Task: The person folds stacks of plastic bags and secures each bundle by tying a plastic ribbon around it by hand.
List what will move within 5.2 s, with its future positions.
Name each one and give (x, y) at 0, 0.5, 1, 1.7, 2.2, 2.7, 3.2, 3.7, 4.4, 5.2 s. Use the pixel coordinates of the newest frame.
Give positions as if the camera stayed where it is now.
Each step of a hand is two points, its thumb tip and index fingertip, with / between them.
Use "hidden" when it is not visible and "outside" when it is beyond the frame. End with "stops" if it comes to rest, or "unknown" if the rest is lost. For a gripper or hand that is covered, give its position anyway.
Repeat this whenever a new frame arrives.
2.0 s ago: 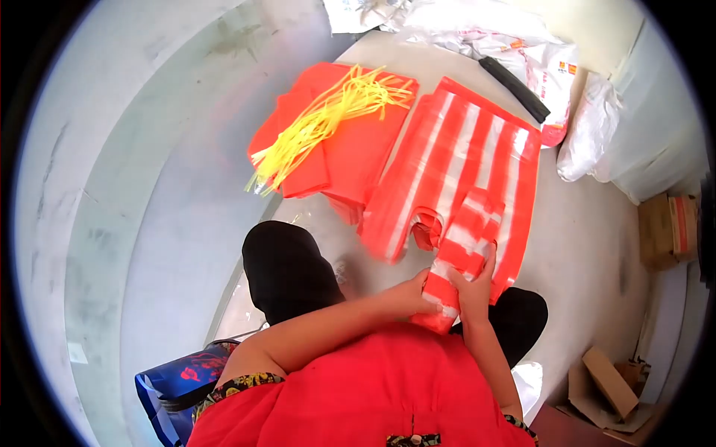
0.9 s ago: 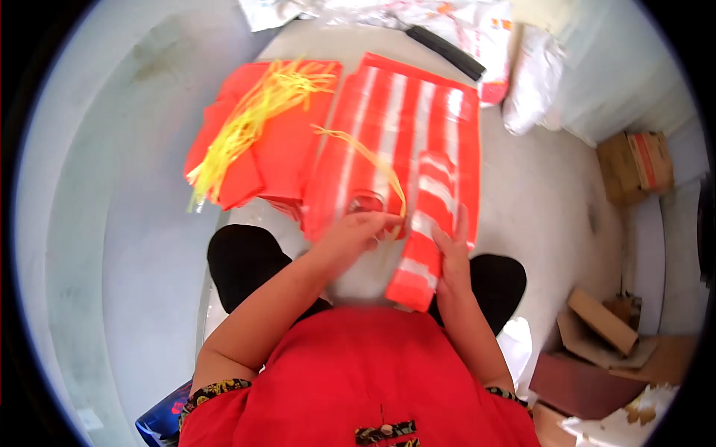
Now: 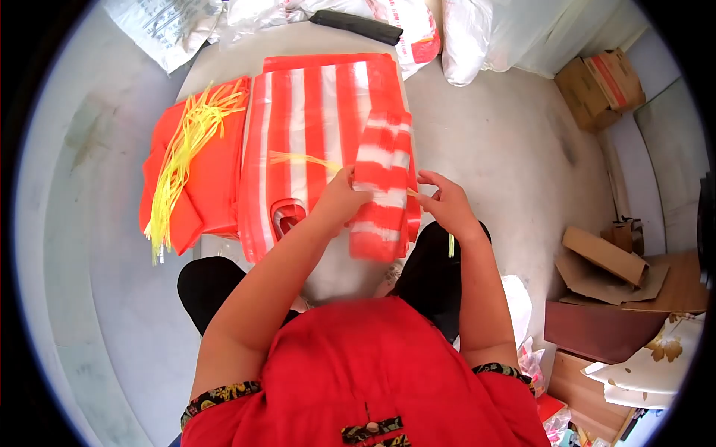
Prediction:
yellow plastic ribbon: (412, 193) (417, 185) (360, 156) (349, 159) (373, 165) (372, 173) (371, 174) (370, 177) (385, 179) (375, 173)
left hand: (372, 191)/(362, 170) (370, 194)/(362, 176) (356, 198)/(354, 178) (359, 182)/(363, 173) (364, 174)/(362, 173) (366, 173)/(366, 169) (361, 168)/(359, 171) (358, 173)/(353, 174) (371, 173)/(375, 168) (367, 173)/(364, 176)
right hand: (420, 195)/(421, 173) (431, 180)/(428, 194) (377, 173)/(367, 163) (363, 185)/(362, 176) (373, 175)/(373, 168) (385, 177)/(380, 172) (381, 177)/(376, 164) (383, 174)/(389, 176) (369, 175)/(374, 177) (374, 181)/(371, 170)

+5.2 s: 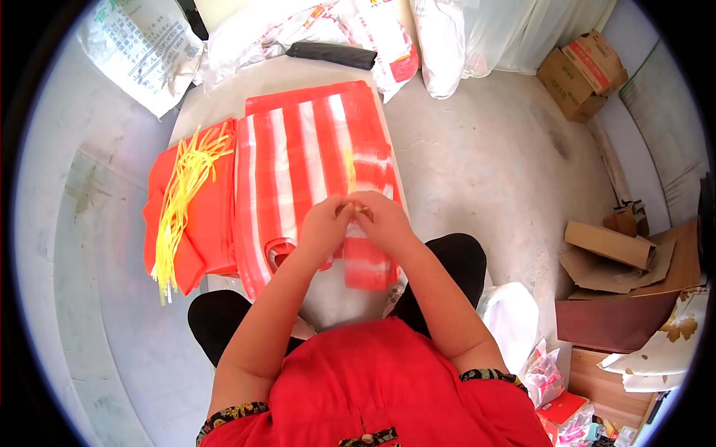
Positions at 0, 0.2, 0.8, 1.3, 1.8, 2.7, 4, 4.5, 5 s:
folded red-and-white striped bag bundle: (369, 216) (369, 216) (368, 217) (369, 217) (370, 218) (343, 241) (246, 199) (163, 239) (169, 244)
yellow plastic ribbon: (357, 206) (351, 187) (353, 208) (357, 210) (354, 213) (342, 235) (256, 245) (170, 247) hidden
left hand: (349, 206)/(348, 209) (349, 208)/(345, 209) (348, 214)/(347, 216) (351, 205)/(353, 210) (340, 201)/(340, 198) (328, 251)/(342, 239) (259, 297)/(240, 265) (176, 262)/(165, 256) (180, 290)/(173, 286)
right hand: (356, 213)/(353, 204) (356, 213)/(348, 200) (359, 212)/(354, 203) (362, 215)/(356, 211) (368, 222)/(365, 218) (373, 232)/(378, 203) (253, 304)/(241, 218) (310, 292)/(292, 253) (428, 237)/(430, 222)

